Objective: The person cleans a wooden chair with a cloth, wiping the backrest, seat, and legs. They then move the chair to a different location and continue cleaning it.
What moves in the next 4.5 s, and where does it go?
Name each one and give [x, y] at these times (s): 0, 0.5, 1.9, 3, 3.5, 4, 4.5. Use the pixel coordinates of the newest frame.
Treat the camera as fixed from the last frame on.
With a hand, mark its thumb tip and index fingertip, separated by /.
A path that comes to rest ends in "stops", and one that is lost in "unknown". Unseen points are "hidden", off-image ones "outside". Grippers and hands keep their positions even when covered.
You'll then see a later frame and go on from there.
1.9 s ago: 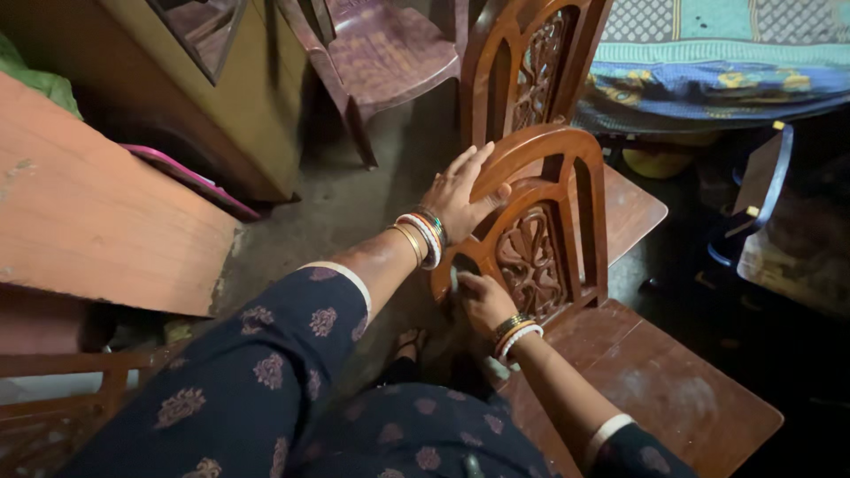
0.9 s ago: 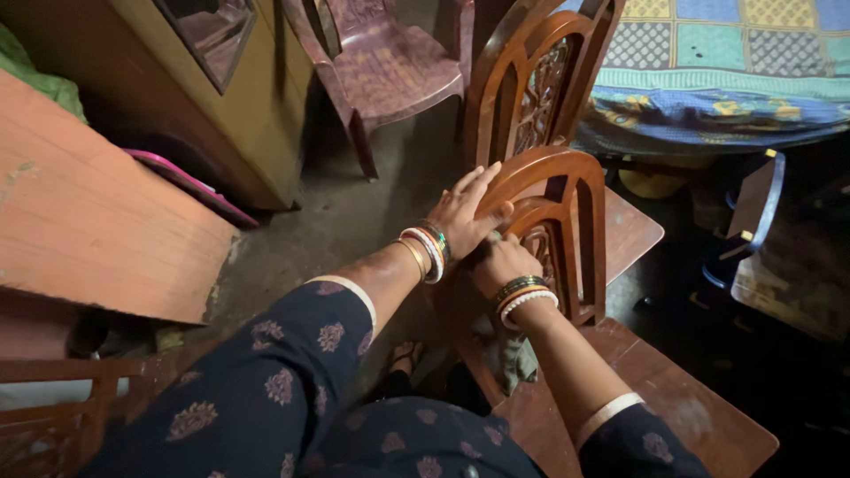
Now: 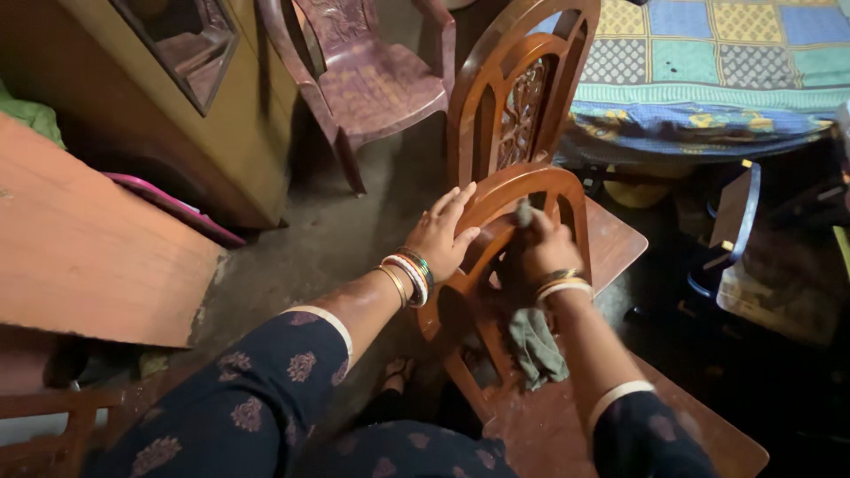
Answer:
grey-green cleaning cloth: [531, 325] [477, 254] [540, 300] [564, 246] [579, 279] [583, 268] [562, 281]
left hand: [476, 229]/[470, 180] [476, 225]/[472, 178] [474, 240]/[465, 182] [514, 204]/[528, 155] [521, 203]/[536, 153] [523, 204]/[537, 157] [523, 210]/[538, 162]
right hand: [526, 236]/[528, 215] [477, 277]/[475, 255] [557, 286]/[552, 266] [561, 220]/[589, 193] [574, 277]/[600, 258] [588, 262]/[600, 250] [557, 281]/[561, 263]

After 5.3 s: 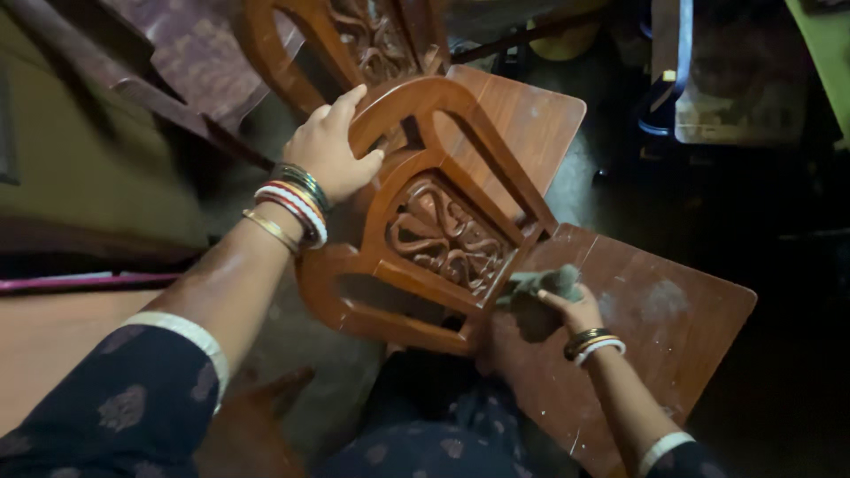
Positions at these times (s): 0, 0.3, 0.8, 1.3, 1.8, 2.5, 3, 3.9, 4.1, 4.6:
grey-green cleaning cloth: [542, 292] [549, 286] [524, 268] [516, 261] [474, 300] [553, 298] [587, 299] [575, 384] [455, 308] [346, 282]
left hand: [379, 155]/[358, 86] [364, 176]/[336, 99] [327, 190]/[327, 121] [338, 191]/[342, 121] [332, 183]/[336, 116] [371, 229]/[357, 165] [409, 320]/[408, 262] [262, 335]/[249, 278] [224, 335]/[208, 281] [216, 332]/[201, 286]
right hand: [542, 292]/[551, 283] [551, 289]/[576, 271] [531, 267]/[552, 257] [510, 258]/[514, 251] [477, 299]/[479, 294] [565, 305]/[578, 292] [617, 291]/[630, 277] [601, 314]/[606, 297] [473, 255]/[486, 247] [338, 245]/[319, 220]

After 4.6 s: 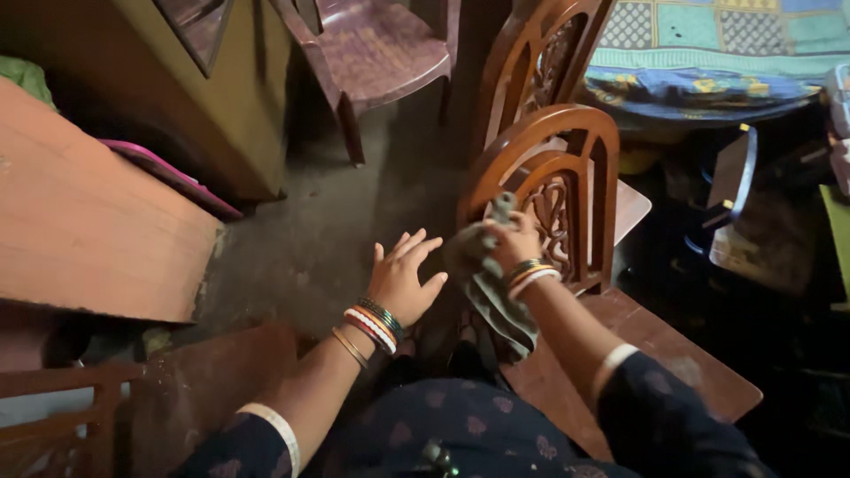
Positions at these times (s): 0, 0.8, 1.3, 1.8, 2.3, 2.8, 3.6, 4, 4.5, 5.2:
grey-green cleaning cloth: [489, 272] [511, 253] [518, 268] [513, 297] [536, 356] [596, 338] [849, 386] [639, 350] [608, 325] [603, 273]
left hand: [443, 277]/[438, 240] [485, 216]/[468, 179] [482, 217]/[471, 173] [478, 224]/[457, 170] [490, 229]/[462, 170] [490, 240]/[461, 183] [526, 265]/[514, 205] [519, 270]/[512, 215] [539, 229]/[558, 182] [544, 209]/[581, 162]
right hand: [489, 241]/[485, 218] [468, 229]/[495, 217] [469, 245]/[494, 235] [476, 285]/[499, 278] [544, 392]/[542, 378] [610, 354]/[616, 332] outside [685, 343]/[684, 309] [661, 338]/[666, 315] [615, 275]/[612, 254]

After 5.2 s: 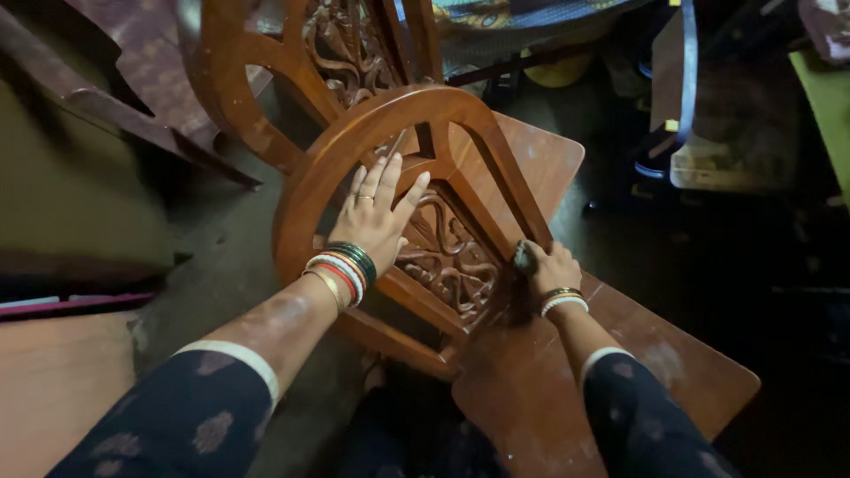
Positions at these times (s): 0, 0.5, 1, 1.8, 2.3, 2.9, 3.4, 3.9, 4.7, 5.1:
grey-green cleaning cloth: [522, 270] [522, 264] [552, 284] [502, 175] [532, 225] [555, 255] [528, 229] [548, 279] [499, 302] [500, 288]
left hand: [405, 238]/[425, 172] [407, 238]/[423, 171] [406, 240]/[423, 172] [412, 250]/[440, 183] [413, 252]/[444, 180] [422, 249]/[450, 181] [424, 249]/[452, 180] stops
right hand: [536, 268]/[528, 244] [524, 266]/[522, 249] [569, 287]/[577, 263] [490, 179]/[514, 134] [522, 237]/[545, 203] [552, 263]/[554, 244] [522, 252]/[541, 209] [566, 272]/[580, 265] [508, 316]/[506, 288] [510, 302]/[506, 274]

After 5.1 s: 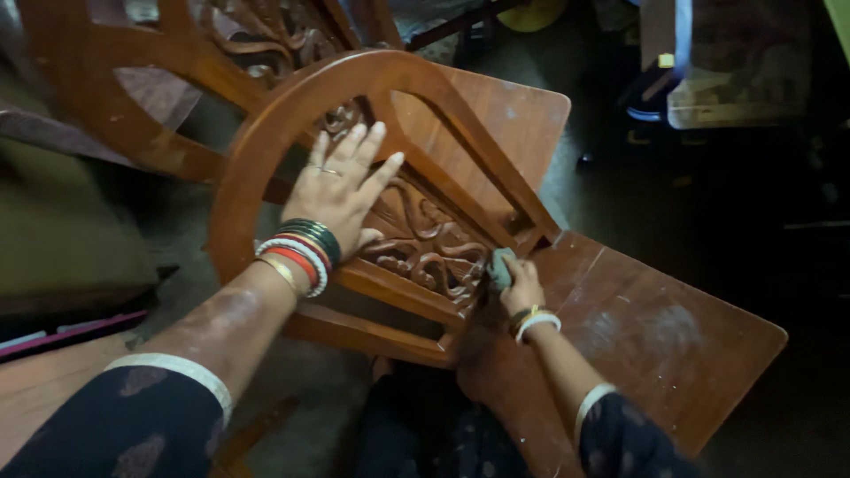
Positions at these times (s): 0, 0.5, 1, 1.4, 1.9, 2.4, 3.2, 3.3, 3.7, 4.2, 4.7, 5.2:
grey-green cleaning cloth: [499, 272] [497, 273] [499, 273] [495, 272] [505, 285] [478, 289] [468, 277] [464, 278] [479, 292] [499, 282] [481, 303] [463, 309]
right hand: [512, 286]/[504, 256] [498, 279]/[500, 265] [502, 283]/[502, 258] [499, 268]/[500, 261] [521, 302]/[511, 265] [493, 303]/[481, 268] [463, 272]/[460, 262] [461, 284]/[472, 262] [483, 295]/[481, 272] [520, 301]/[505, 254] [494, 312]/[474, 281] [465, 328]/[469, 284]

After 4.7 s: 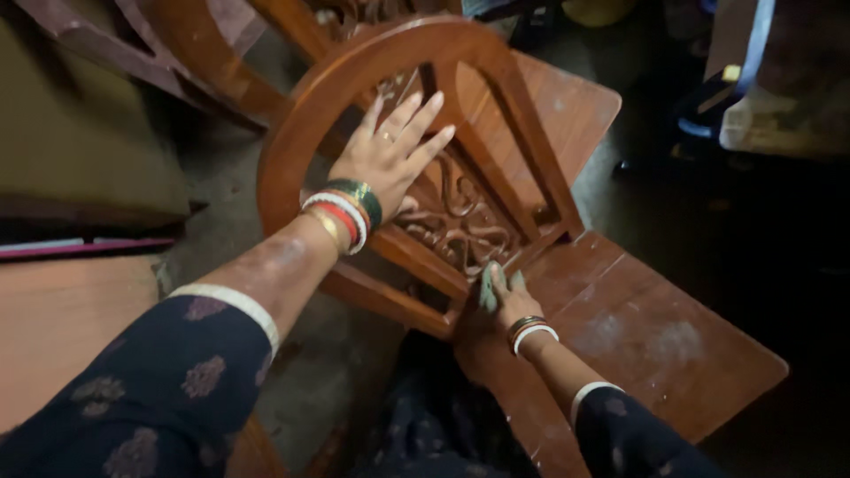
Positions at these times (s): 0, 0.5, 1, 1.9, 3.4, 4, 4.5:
grey-green cleaning cloth: [494, 285] [476, 288] [474, 298] [504, 285] [490, 305] [493, 298] [471, 307]
left hand: [416, 210]/[451, 126] [419, 205]/[459, 128] [418, 206]/[458, 128] [418, 208]/[457, 128] [414, 174]/[460, 124] [421, 202]/[464, 125] [419, 204]/[461, 125]
right hand: [505, 296]/[491, 263] [475, 306]/[485, 265] [489, 313]/[476, 283] [511, 297]/[494, 281] [510, 301]/[483, 286] [508, 316]/[487, 291] [479, 315]/[473, 289]

